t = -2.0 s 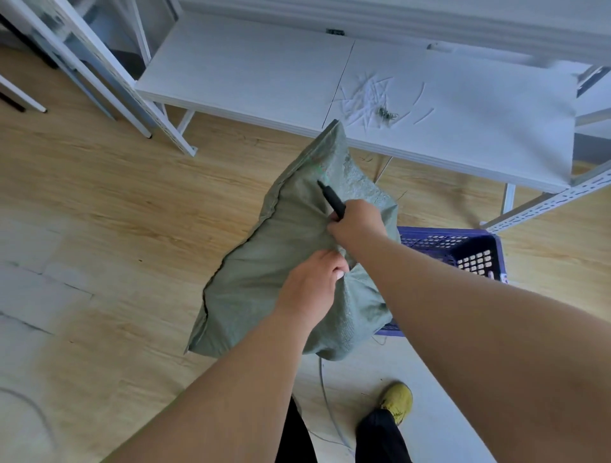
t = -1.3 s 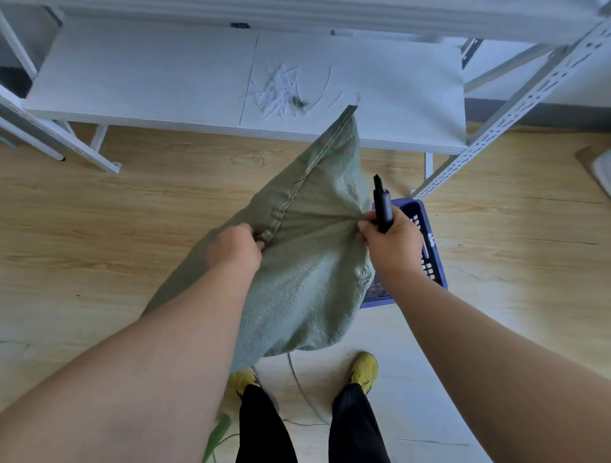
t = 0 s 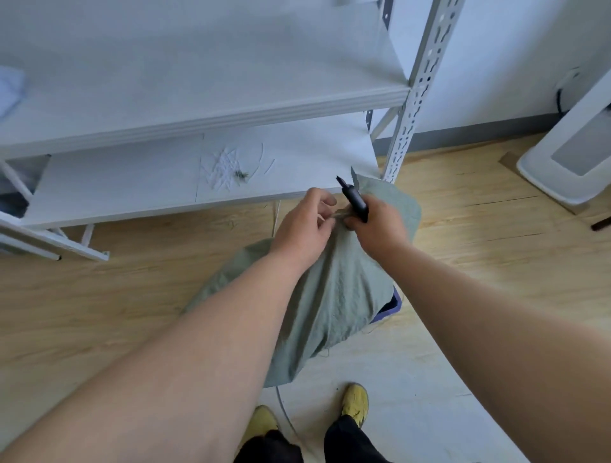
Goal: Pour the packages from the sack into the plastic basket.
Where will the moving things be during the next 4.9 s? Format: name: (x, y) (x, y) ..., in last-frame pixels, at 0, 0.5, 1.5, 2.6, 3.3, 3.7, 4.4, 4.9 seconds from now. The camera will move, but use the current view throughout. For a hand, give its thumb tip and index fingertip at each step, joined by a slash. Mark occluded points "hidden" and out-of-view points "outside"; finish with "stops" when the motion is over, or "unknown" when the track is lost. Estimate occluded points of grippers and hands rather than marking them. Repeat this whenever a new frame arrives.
green woven sack: (329, 286) (295, 290) (306, 259) (306, 253) (377, 206) (371, 224) (360, 218) (364, 242)
black utility knife: (356, 202) (388, 196) (385, 124) (363, 187) (443, 108) (416, 148) (432, 105) (405, 166)
left hand: (332, 221)/(332, 203) (226, 336)/(223, 287) (218, 165)/(229, 163) (254, 168)/(255, 161) (335, 110)/(331, 101) (310, 131)/(308, 123) (245, 153)/(249, 136) (346, 166)/(333, 171)
right hand: (346, 219)/(349, 213) (370, 208)/(372, 210) (373, 137)/(374, 130) (333, 210)/(347, 186) (411, 120)/(423, 123) (385, 154)/(395, 159) (414, 139)/(419, 126) (382, 175)/(389, 164)

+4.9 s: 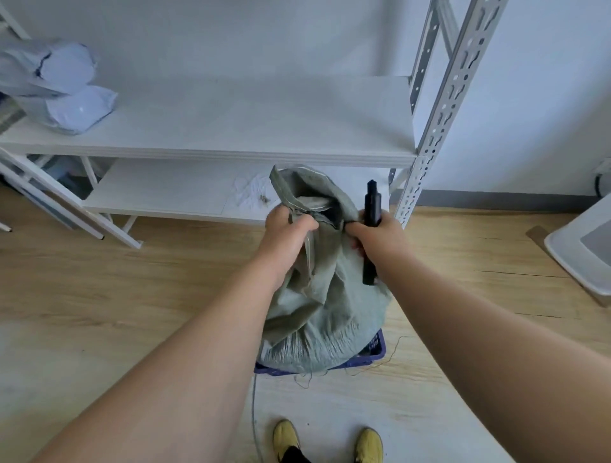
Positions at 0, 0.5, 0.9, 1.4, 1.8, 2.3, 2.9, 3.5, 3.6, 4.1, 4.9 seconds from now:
green woven sack: (323, 282) (318, 289) (317, 274) (322, 266) (327, 284) (320, 278) (312, 250) (315, 273) (320, 280) (297, 280) (289, 242)
black utility knife: (371, 226) (371, 237) (365, 182) (401, 175) (356, 201) (356, 200) (347, 207) (339, 215) (325, 218) (320, 241) (321, 196)
left hand: (315, 219)/(310, 219) (285, 244)/(279, 234) (284, 216)/(270, 216) (267, 186)/(268, 182) (321, 199)/(336, 180) (305, 211)/(307, 214) (272, 206)/(278, 208) (331, 253)/(288, 206) (339, 244)/(312, 215) (289, 227)/(288, 232) (273, 235)/(273, 230)
right hand: (352, 230)/(359, 223) (348, 238)/(351, 221) (344, 192)/(352, 185) (384, 186)/(385, 190) (319, 204)/(332, 183) (311, 202)/(331, 182) (322, 168)/(331, 146) (300, 161)/(313, 158) (279, 179)/(294, 181) (283, 266)/(301, 221) (297, 200)/(305, 203)

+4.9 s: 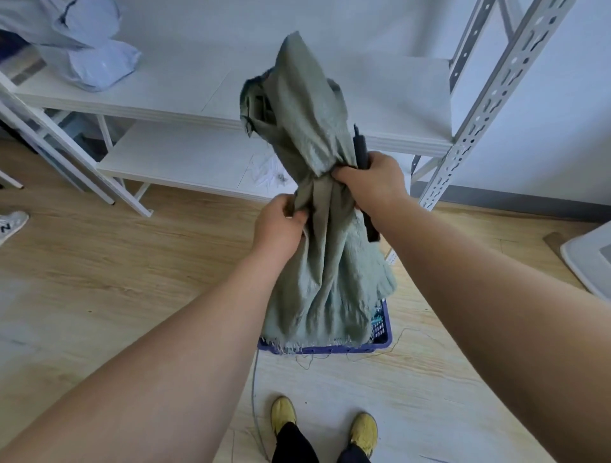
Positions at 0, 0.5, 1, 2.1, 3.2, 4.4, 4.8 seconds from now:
green woven sack: (323, 220) (328, 238) (312, 244) (325, 243) (307, 224) (301, 223) (300, 242)
black utility knife: (364, 174) (364, 212) (352, 223) (352, 189) (355, 185) (353, 182) (361, 198)
left hand: (306, 210)/(306, 206) (341, 244)/(319, 217) (310, 194)/(302, 199) (320, 216)/(316, 220) (295, 163)/(286, 179) (295, 187)/(278, 185) (297, 200)/(286, 197)
right hand: (337, 176)/(345, 179) (332, 198)/(346, 202) (315, 236)/(336, 214) (315, 180)/(326, 181) (331, 192)/(343, 192) (316, 172)/(320, 169) (327, 192)/(332, 182)

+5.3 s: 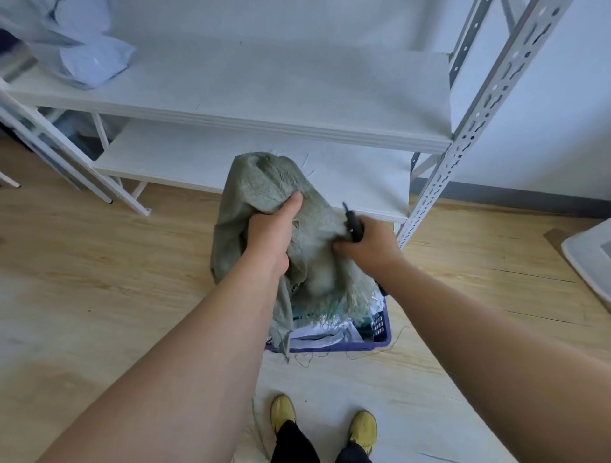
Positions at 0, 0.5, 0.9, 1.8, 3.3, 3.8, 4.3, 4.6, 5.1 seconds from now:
green woven sack: (301, 239) (300, 209) (286, 196) (262, 217) (259, 206) (265, 218) (268, 229) (275, 240) (276, 252)
black utility knife: (356, 232) (366, 192) (352, 184) (332, 204) (329, 268) (331, 265) (346, 277) (342, 262) (345, 242)
left hand: (303, 188)/(293, 202) (302, 150)/(291, 159) (273, 131)/(265, 138) (330, 249)/(307, 227) (289, 200)/(286, 210) (326, 268)/(305, 246) (306, 233)/(296, 242) (310, 223)/(297, 228) (330, 237)/(325, 235)
right hand: (333, 246)/(343, 229) (343, 198)/(355, 197) (326, 188)/(343, 186) (304, 199)/(315, 198) (299, 256)/(305, 228) (305, 232)/(313, 233) (317, 276)/(331, 267) (324, 255)/(334, 259) (325, 237)/(331, 239)

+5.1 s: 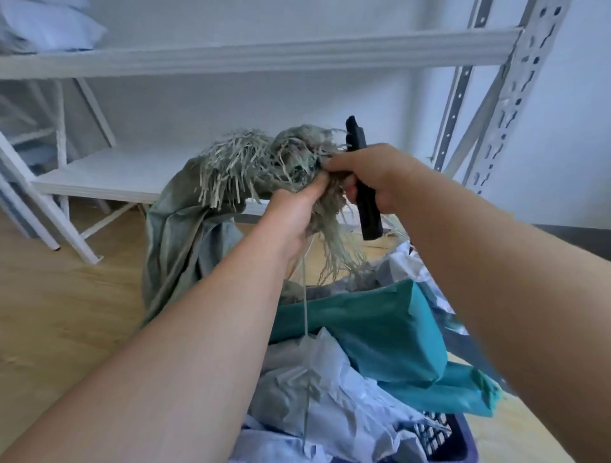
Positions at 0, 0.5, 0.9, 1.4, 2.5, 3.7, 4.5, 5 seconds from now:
green woven sack: (224, 205) (239, 214) (257, 225) (254, 254) (337, 263) (299, 290) (266, 292) (258, 324)
black utility knife: (363, 179) (435, 245) (516, 280) (501, 304) (447, 315) (332, 331) (274, 354) (306, 255)
gray plastic package: (325, 396) (325, 396) (325, 396) (325, 396) (325, 396) (308, 392) (299, 431) (308, 419)
crumpled gray package: (425, 286) (425, 286) (425, 286) (468, 339) (438, 318) (409, 444) stops
left hand: (331, 173)/(323, 192) (335, 181)/(321, 202) (346, 196)/(327, 211) (383, 213)/(363, 170) (353, 108)/(361, 120) (285, 256)/(293, 265) (220, 217)/(237, 223) (275, 280)/(288, 286)
right hand: (321, 169)/(335, 171) (390, 246)/(402, 227) (457, 288)/(474, 272) (496, 333)/(492, 321) (432, 332)/(442, 327) (297, 368)/(323, 328) (246, 344)/(243, 351) (277, 241)/(273, 242)

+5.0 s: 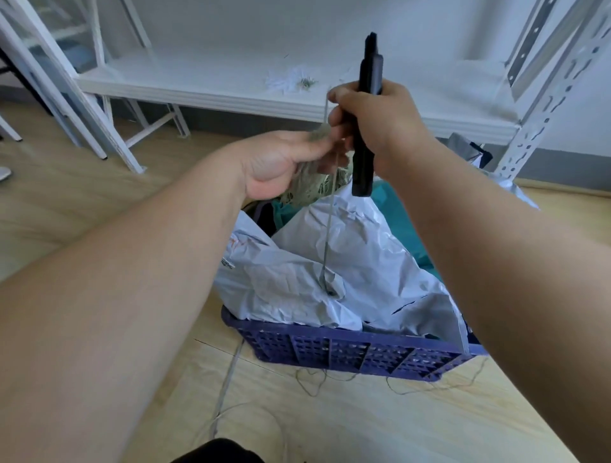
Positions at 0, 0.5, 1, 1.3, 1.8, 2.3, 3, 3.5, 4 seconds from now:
green woven sack: (310, 189) (315, 130) (302, 128) (301, 167) (300, 162) (299, 157) (305, 149) (314, 158) (318, 149)
black utility knife: (368, 116) (340, 209) (352, 189) (369, 159) (330, 148) (355, 230) (350, 183) (364, 200) (316, 249)
gray package with label: (277, 284) (277, 284) (277, 284) (277, 284) (277, 284) (277, 284) (277, 284) (277, 284) (285, 267)
gray plastic package: (368, 263) (368, 263) (368, 263) (368, 263) (337, 231) (345, 237) (346, 257) (382, 255) (382, 255)
large teal package: (396, 220) (396, 220) (396, 220) (396, 220) (396, 220) (396, 220) (396, 220) (429, 230) (414, 234)
left hand: (331, 145)/(344, 150) (305, 79)/(325, 83) (297, 84)/(307, 97) (316, 224)/(308, 201) (271, 156)/(274, 182) (248, 109)/(266, 130) (260, 75)/(281, 102) (246, 65)/(268, 89) outside
right hand: (338, 97)/(333, 100) (318, 185)/(311, 185) (326, 164)/(328, 165) (346, 131)/(347, 134) (324, 160)/(317, 145) (356, 247)/(354, 232) (332, 197)/(349, 170) (340, 191)/(347, 177) (303, 257)/(305, 244)

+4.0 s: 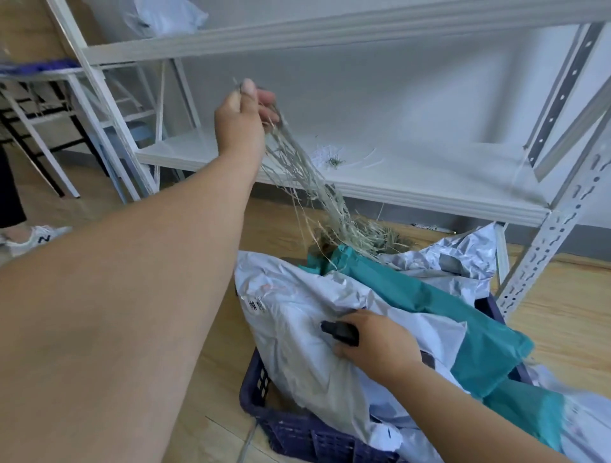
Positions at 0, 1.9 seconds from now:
green woven sack: (348, 234) (220, 171)
black utility knife: (344, 332) (315, 226)
gray package with label: (310, 348) (287, 304)
left hand: (243, 83)/(270, 101) (151, 132)/(155, 127)
right hand: (330, 341)/(332, 324) (277, 215)/(282, 213)

